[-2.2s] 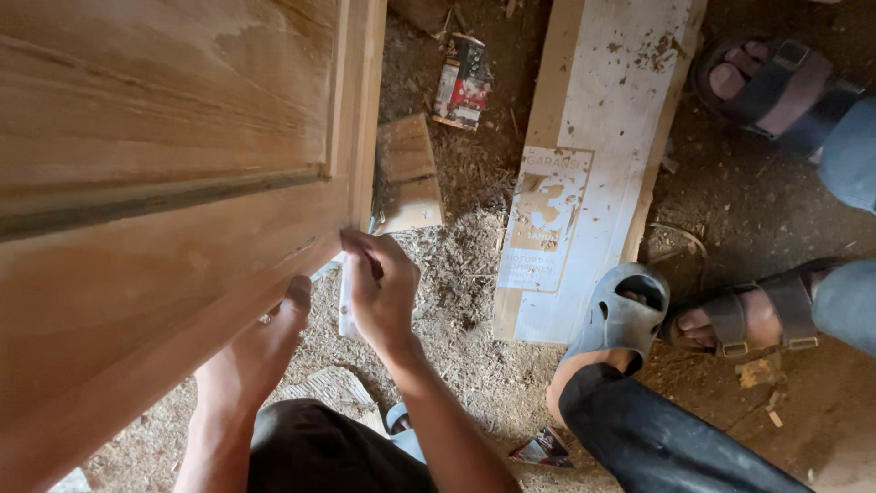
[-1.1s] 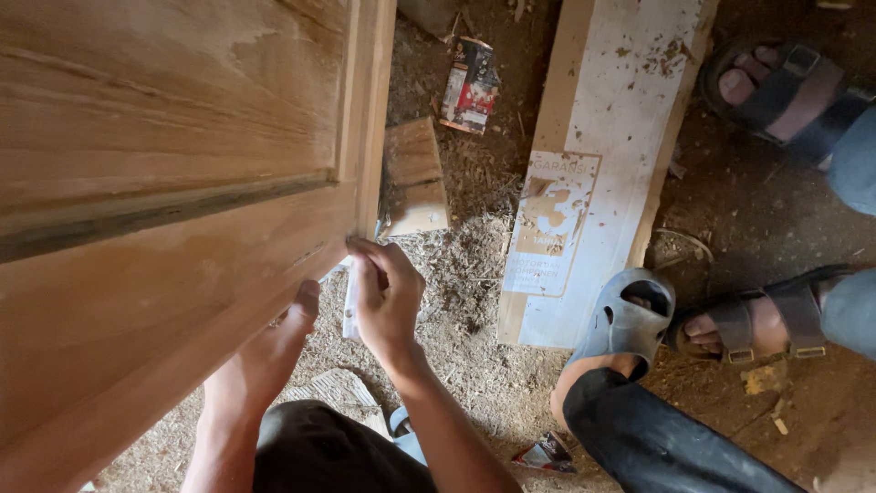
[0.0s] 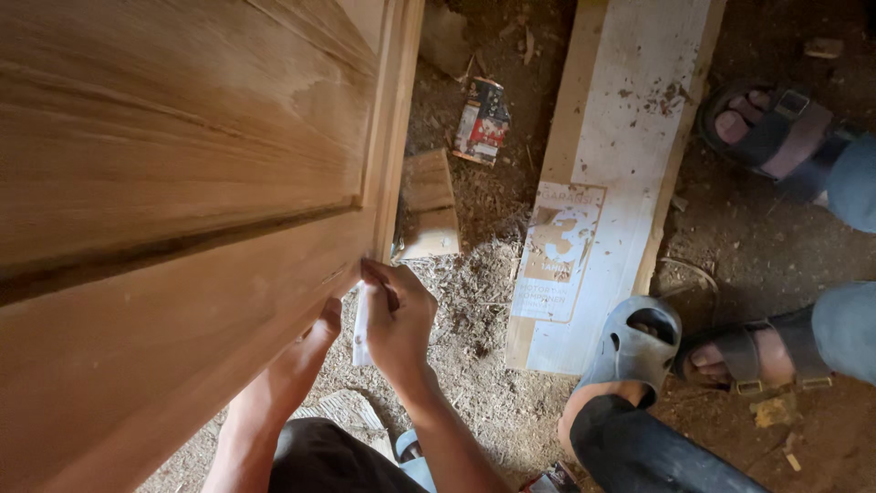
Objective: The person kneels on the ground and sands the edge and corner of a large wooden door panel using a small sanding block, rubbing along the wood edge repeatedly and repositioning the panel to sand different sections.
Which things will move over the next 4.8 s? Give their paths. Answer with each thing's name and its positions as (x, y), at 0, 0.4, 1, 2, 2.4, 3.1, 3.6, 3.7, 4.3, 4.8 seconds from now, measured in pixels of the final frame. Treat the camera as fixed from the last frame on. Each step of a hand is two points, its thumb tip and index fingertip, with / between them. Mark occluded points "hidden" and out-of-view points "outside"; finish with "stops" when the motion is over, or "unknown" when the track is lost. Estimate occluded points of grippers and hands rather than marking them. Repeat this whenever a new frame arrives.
small folded piece of sandpaper: (361, 326) (366, 317) (363, 323) (362, 326) (352, 346) (363, 328) (389, 321) (396, 307) (392, 324) (382, 314)
right hand: (378, 275)/(366, 261) (374, 267)/(366, 264) (376, 273)/(366, 261) (378, 279)/(368, 268) (361, 288)/(357, 291) (376, 282)/(367, 269) (395, 287)/(389, 278) (403, 283)/(402, 274) (388, 280)/(388, 281) (388, 269)/(391, 274)

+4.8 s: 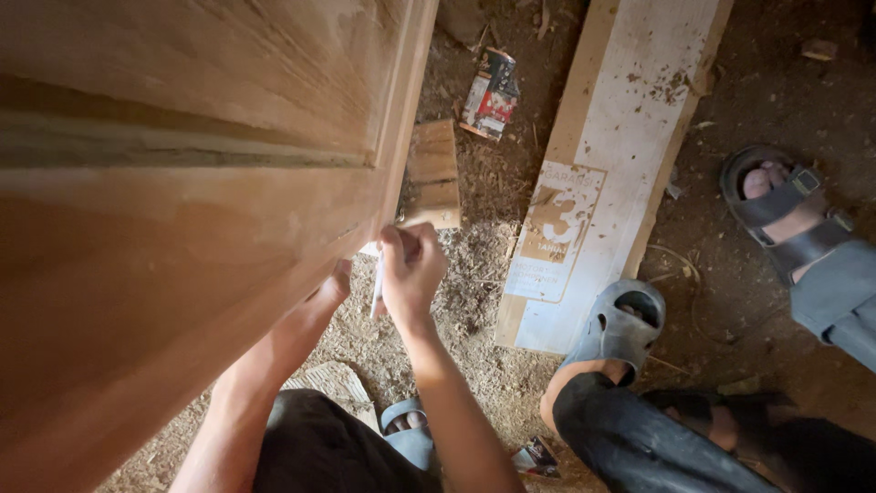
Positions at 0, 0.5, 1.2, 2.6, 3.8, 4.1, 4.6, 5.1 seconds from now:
small folded piece of sandpaper: (379, 282) (379, 288) (379, 293) (391, 222) (388, 239) (385, 257) (379, 260) (380, 284)
right hand: (387, 237)/(389, 242) (385, 228)/(390, 238) (385, 228)/(388, 240) (406, 156)/(408, 167) (395, 189)/(396, 204) (391, 191)/(395, 210) (385, 210)/(389, 222) (387, 219)/(386, 230)

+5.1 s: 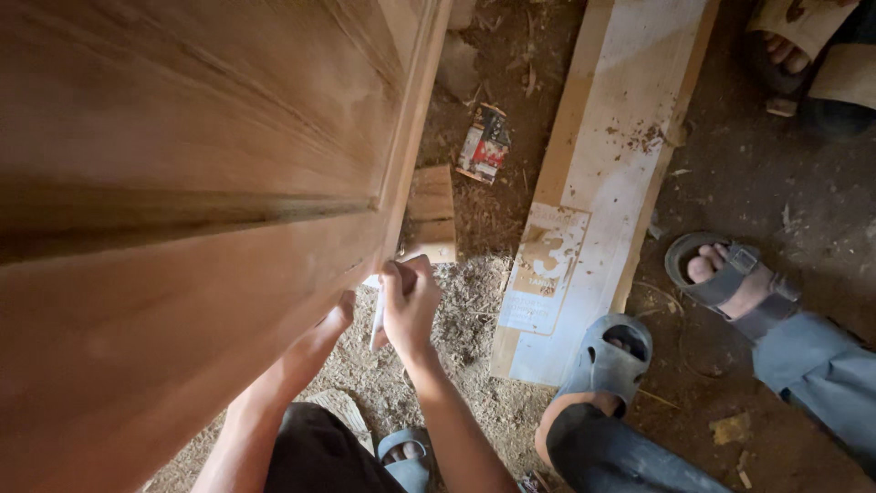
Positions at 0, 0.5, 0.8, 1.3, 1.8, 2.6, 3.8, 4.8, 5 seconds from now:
small folded piece of sandpaper: (381, 312) (387, 282) (384, 292) (418, 169) (415, 180) (416, 180) (382, 332) (379, 324) (381, 315)
right hand: (389, 253)/(388, 262) (398, 232)/(398, 248) (397, 231)/(396, 244) (430, 103)/(440, 107) (426, 106)/(437, 109) (424, 108)/(435, 117) (387, 275)/(391, 289) (385, 272)/(389, 281) (386, 260)/(392, 272)

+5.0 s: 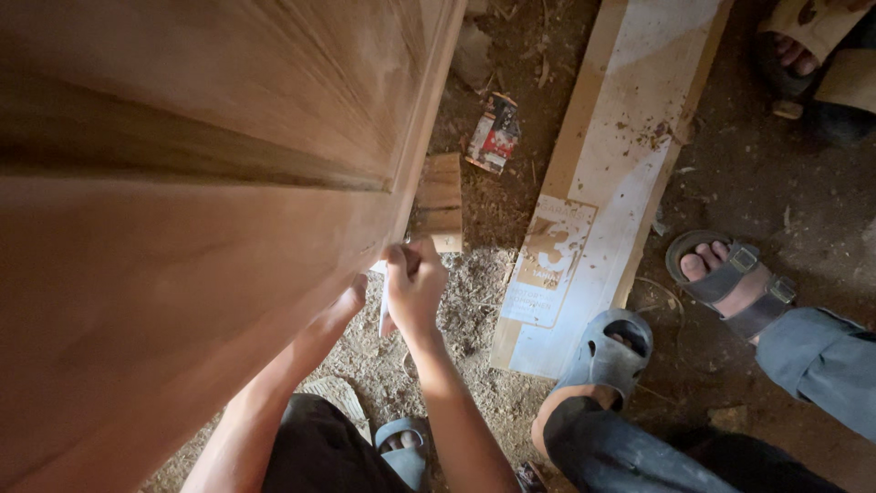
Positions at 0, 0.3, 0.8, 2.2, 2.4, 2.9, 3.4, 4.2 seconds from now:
small folded piece of sandpaper: (386, 301) (383, 314) (383, 297) (389, 274) (394, 243) (403, 227) (396, 284) (391, 298)
left hand: (359, 281)/(356, 283) (362, 282)/(360, 284) (360, 280)/(356, 278) (364, 278)/(356, 267) (362, 280)/(354, 267) (364, 280)/(355, 264) (360, 280)/(354, 274) (352, 287)/(336, 277)
right hand: (393, 245)/(399, 259) (391, 256)/(394, 265) (394, 244)/(401, 260) (407, 208)/(407, 219) (414, 186)/(414, 197) (420, 164)/(426, 177) (399, 236)/(401, 249) (402, 265)/(406, 261)

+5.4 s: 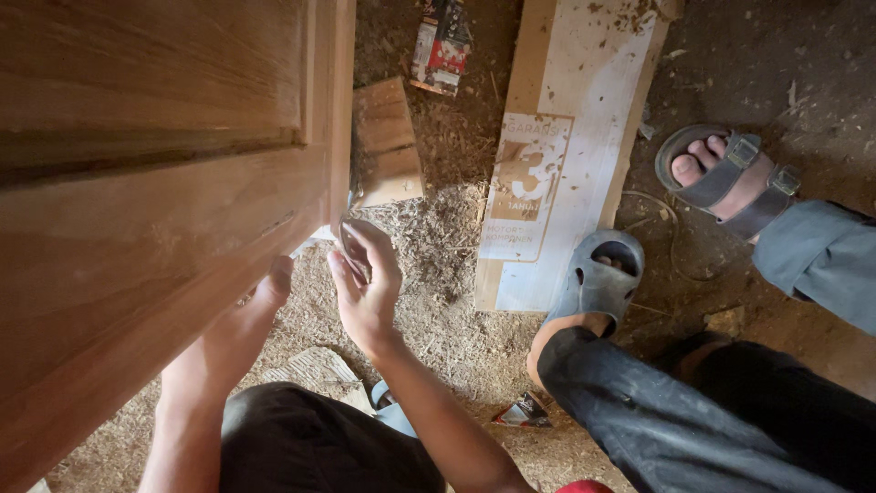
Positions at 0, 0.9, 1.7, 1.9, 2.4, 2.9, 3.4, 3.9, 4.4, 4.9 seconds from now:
small folded piece of sandpaper: (350, 252) (345, 240) (339, 216) (343, 235) (347, 226) (350, 222) (348, 207) (348, 192) (350, 218) (350, 196)
right hand: (334, 254)/(347, 225) (348, 233)/(345, 215) (347, 224)/(342, 211) (344, 224)/(340, 213) (349, 227)/(347, 215) (349, 210)/(342, 203) (356, 197)/(343, 187) (354, 190)/(343, 179) (353, 202)/(342, 193) (355, 162)/(338, 153)

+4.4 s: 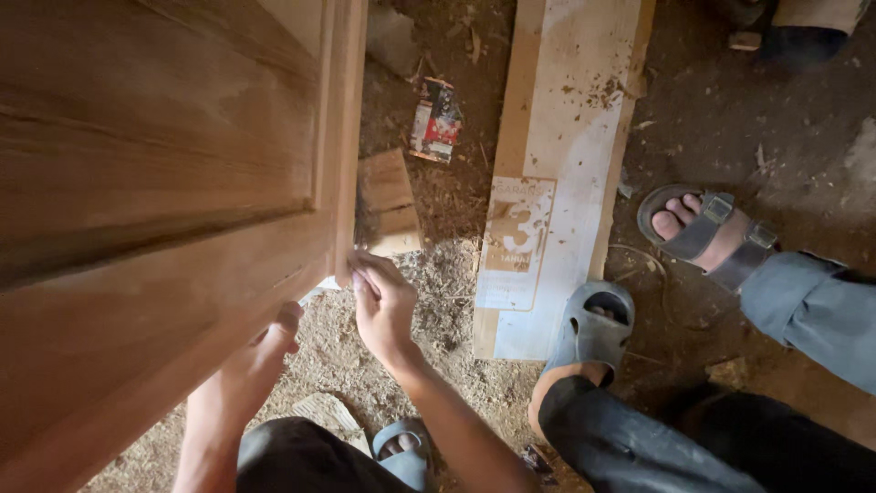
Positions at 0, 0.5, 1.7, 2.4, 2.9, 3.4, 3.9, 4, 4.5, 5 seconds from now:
small folded piece of sandpaper: (356, 271) (356, 251) (416, 235) (417, 262) (405, 270) (363, 258) (336, 230) (337, 232) (355, 273) (139, 429)
left hand: (291, 308)/(293, 311) (293, 306)/(292, 310) (304, 284)/(291, 266) (312, 277)/(323, 277) (311, 265)/(313, 267) (301, 269)/(304, 265) (280, 256)/(293, 240) (279, 256)/(293, 241) (308, 266)/(304, 261) (305, 276)/(284, 261)
right hand: (359, 256)/(350, 248) (362, 222)/(347, 214) (401, 211)/(398, 193) (398, 239)/(391, 224) (383, 252)/(378, 233) (349, 229)/(345, 219) (327, 213)/(333, 207) (326, 214)/(332, 206) (328, 221)/(330, 198) outside/(137, 252)

